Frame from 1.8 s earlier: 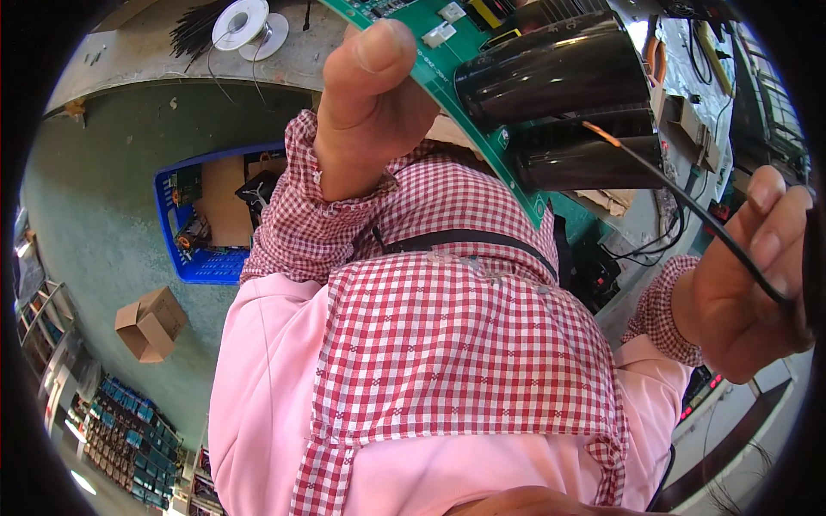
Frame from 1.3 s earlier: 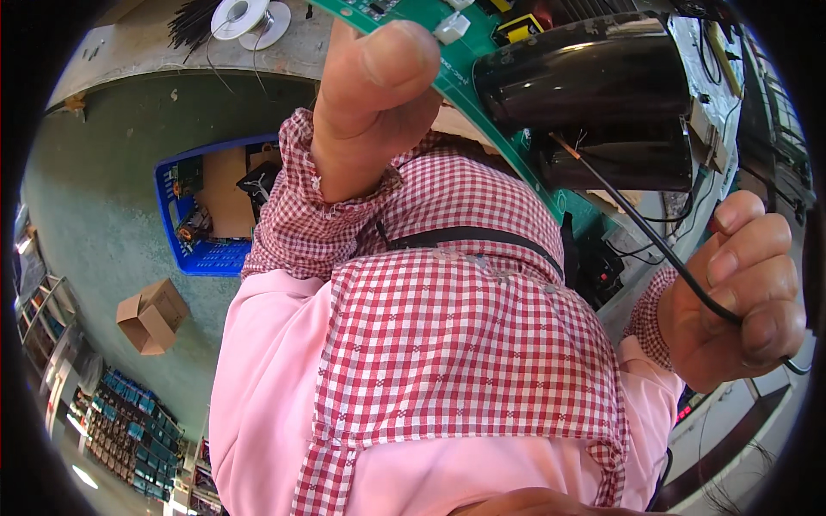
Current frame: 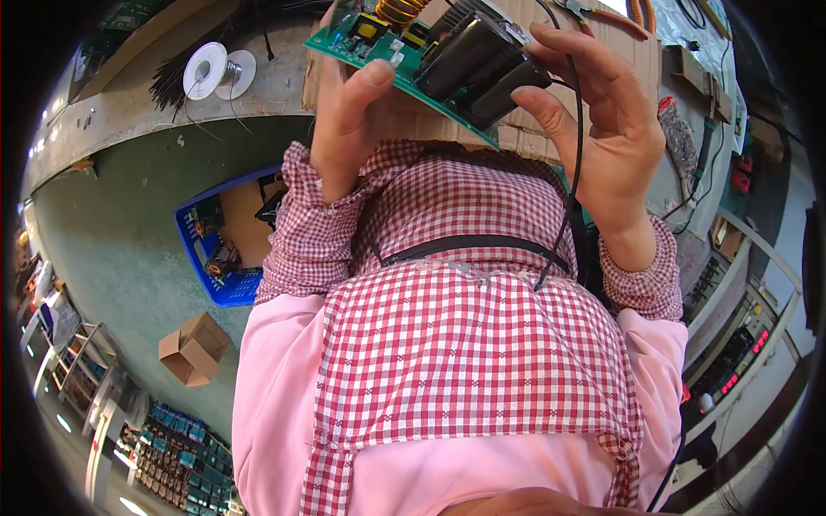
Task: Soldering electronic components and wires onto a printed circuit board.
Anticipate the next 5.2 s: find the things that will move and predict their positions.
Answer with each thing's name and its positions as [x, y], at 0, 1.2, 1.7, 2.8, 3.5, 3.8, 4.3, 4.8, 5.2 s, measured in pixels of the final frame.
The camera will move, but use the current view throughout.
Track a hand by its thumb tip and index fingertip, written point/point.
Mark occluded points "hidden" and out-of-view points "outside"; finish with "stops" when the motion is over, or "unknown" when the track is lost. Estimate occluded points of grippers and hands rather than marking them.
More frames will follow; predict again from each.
green circuit board: [419, 52] [460, 92] outside stops
black wire with stripped end: [578, 135] [694, 7] [672, 13] outside [692, 26] [713, 37] [719, 41] [724, 52] [723, 65]
left hand: [358, 67]/[391, 21] [416, 156]/[361, 57] [462, 2]/outside outside [482, 1]/outside outside [490, 1]/[463, 2] outside/[458, 8] outside/[457, 31]
right hand: [524, 99]/[555, 34] [686, 3]/outside [672, 12]/outside outside [638, 13]/[631, 54] [653, 12]/[642, 46] [645, 25]/[638, 49] [645, 51]/[642, 35] [643, 53]/[645, 14]

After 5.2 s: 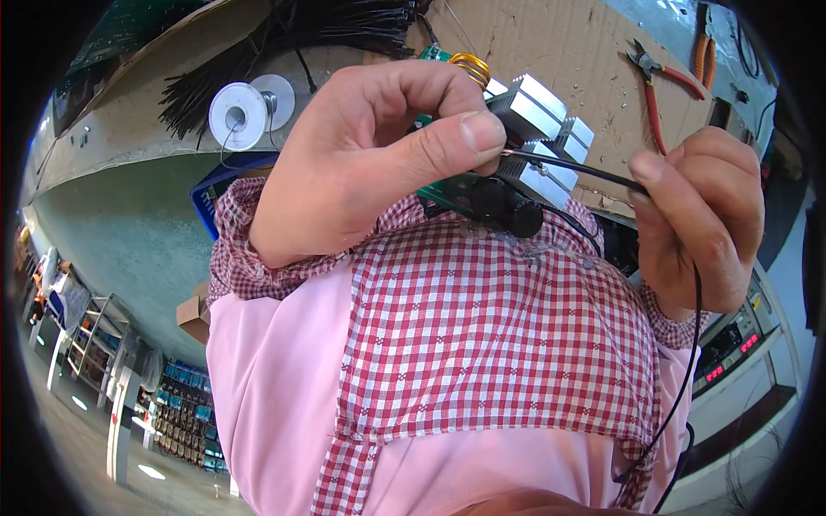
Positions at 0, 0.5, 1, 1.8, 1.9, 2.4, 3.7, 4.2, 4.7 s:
green circuit board: [506, 142] [506, 142] [456, 151] [455, 148] [454, 143] [442, 140] [439, 138] [429, 150] [442, 140]
black wire with stripped end: [690, 252] [635, 220] [606, 225] [690, 199] [669, 223] [566, 205] [560, 188] [572, 161] [590, 135]
left hand: [493, 136]/[470, 160] [377, 194]/[356, 101] [382, 158]/[368, 98] [353, 124]/[349, 61] [355, 117]/[350, 57] [274, 162]/[313, 66] [279, 161]/[314, 65] [291, 158]/[316, 71] [333, 130]/[341, 58]
right hand: [635, 187]/[650, 165] [568, 191]/[574, 128] [542, 217]/[564, 130] [716, 264]/[683, 209] [705, 268]/[669, 210] [608, 252]/[572, 180] [590, 219]/[579, 160] [641, 241]/[628, 187] [658, 213]/[643, 173]

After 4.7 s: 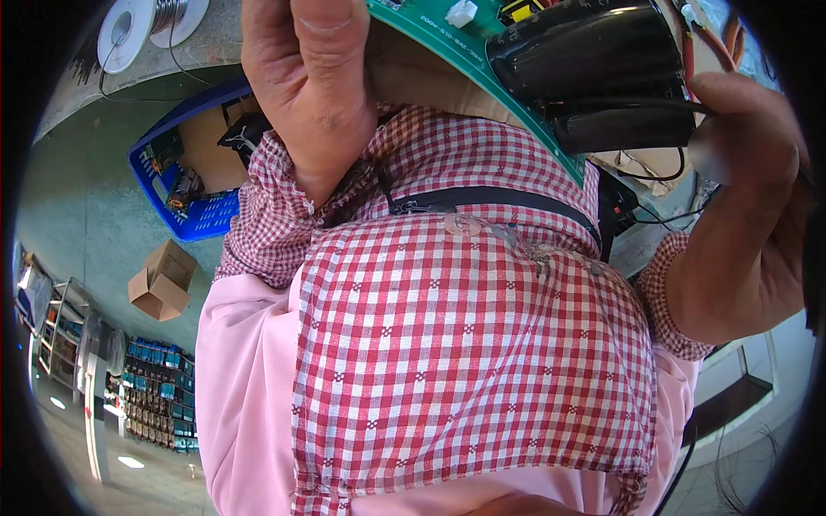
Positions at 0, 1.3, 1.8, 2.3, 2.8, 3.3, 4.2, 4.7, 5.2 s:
green circuit board: [503, 32] [497, 38] [496, 38] [495, 38] [513, 30] [554, 16] outside outside outside
black wire with stripped end: [694, 107] [699, 78] [705, 100] [702, 80] [691, 75] [741, 78] [690, 93] [700, 106] [692, 109]
left hand: [240, 8]/outside [166, 76]/outside unknown
right hand: [772, 251]/[752, 184] [782, 206]/[768, 172] [787, 216]/[776, 186] [778, 195]/[767, 166] [770, 164]/[759, 137] [765, 120]/[749, 72] unknown

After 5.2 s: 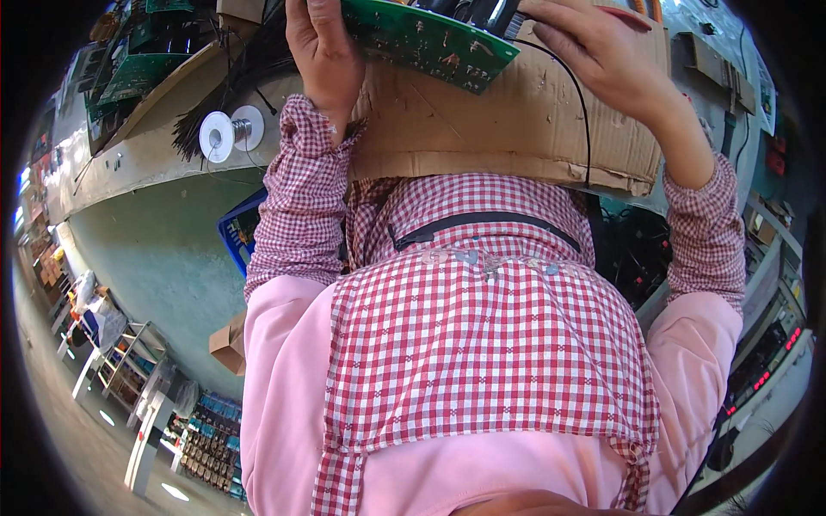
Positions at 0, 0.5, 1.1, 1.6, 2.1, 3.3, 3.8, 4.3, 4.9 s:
green circuit board: [426, 36] [451, 72] [433, 83] [445, 97] [455, 82] [409, 91] stops
black wire with stripped end: [578, 93] [555, 17] [564, 77] [557, 86] [566, 81] stops
green-handled soldering iron: hidden hidden [720, 145] [720, 145] [720, 145] [732, 128] [695, 90] [622, 98] [621, 98]
silver solder wire: hidden hidden hidden hidden hidden [203, 160] [399, 81] [420, 56] [420, 51]
left hand: outside outside [399, 50]/[364, 2] [461, 63]/[449, 19] [442, 57]/[428, 17] [197, 178]/[218, 152] [357, 112]/[371, 84] [397, 80]/[399, 62] [396, 72]/[399, 55]
right hand: [550, 35]/[529, 10] [565, 57]/[548, 49] [539, 65]/[526, 46] [523, 73]/[512, 58] [527, 72]/[513, 53] [721, 130]/[730, 128] [736, 127]/[703, 84] [665, 105]/[626, 67] [664, 102]/[622, 68]

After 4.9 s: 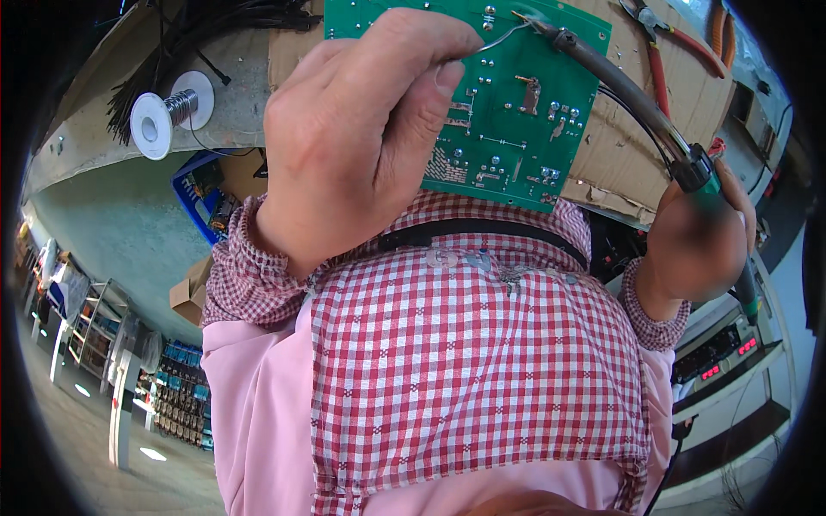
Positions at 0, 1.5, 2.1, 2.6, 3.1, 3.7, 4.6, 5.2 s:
green-handled soldering iron: [697, 178] [688, 188] [685, 189] [695, 206] [684, 218] [680, 221] [674, 224] [694, 220]
silver solder wire: [497, 41] [498, 38] [382, 59] [489, 81] [503, 75] [506, 80] [451, 46] [142, 119]
left hand: [453, 69]/[461, 37] [461, 67]/[467, 31] [324, 109]/[306, 66] [409, 89]/[424, 67] [459, 76]/[475, 60] [466, 79]/[482, 68] [416, 69]/[417, 31] [143, 168]/[132, 155]
right hand: [742, 226]/[714, 151] [734, 234]/[711, 158] [724, 235]/[707, 164] [731, 258]/[715, 181] [722, 264]/[706, 198] [717, 259]/[701, 197] [709, 268]/[696, 205] [729, 267]/[713, 203]

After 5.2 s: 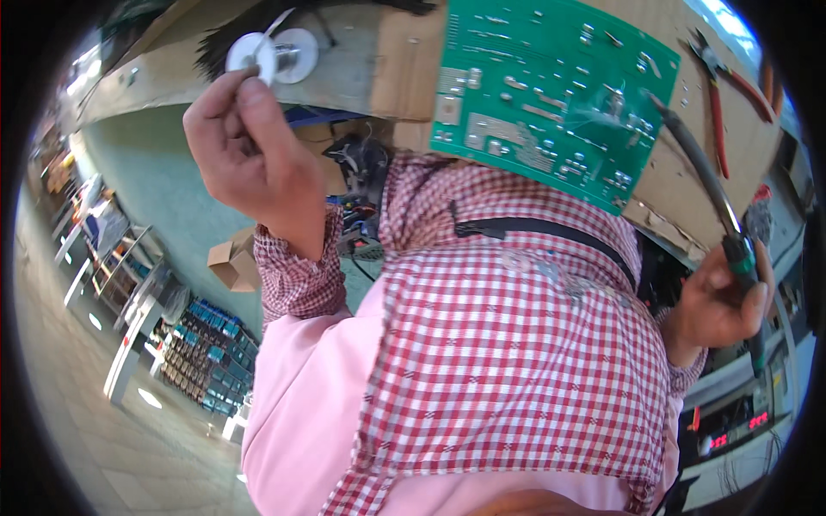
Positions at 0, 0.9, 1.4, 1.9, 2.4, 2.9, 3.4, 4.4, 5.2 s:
green-handled soldering iron: [738, 252] [795, 249] [791, 222] hidden hidden hidden hidden hidden hidden
silver solder wire: [265, 39] [252, 40] [244, 83] stops
red-handled wire cutters: [723, 80] [723, 80] [723, 80] [722, 108] [751, 97] [709, 82] [701, 81] [699, 123] [749, 107]
left hand: [256, 80]/[247, 66] [263, 40]/[222, 18] [273, 85]/[225, 35] [519, 160]/[481, 36] unknown
right hand: [764, 300]/[756, 239] [794, 269]/[796, 249] [794, 243]/[794, 216] [728, 166]/[756, 94] [748, 126]/[761, 106] [762, 147]/[766, 107] [761, 150]/[761, 101] [747, 165]/[737, 106] [735, 103]/[738, 93]

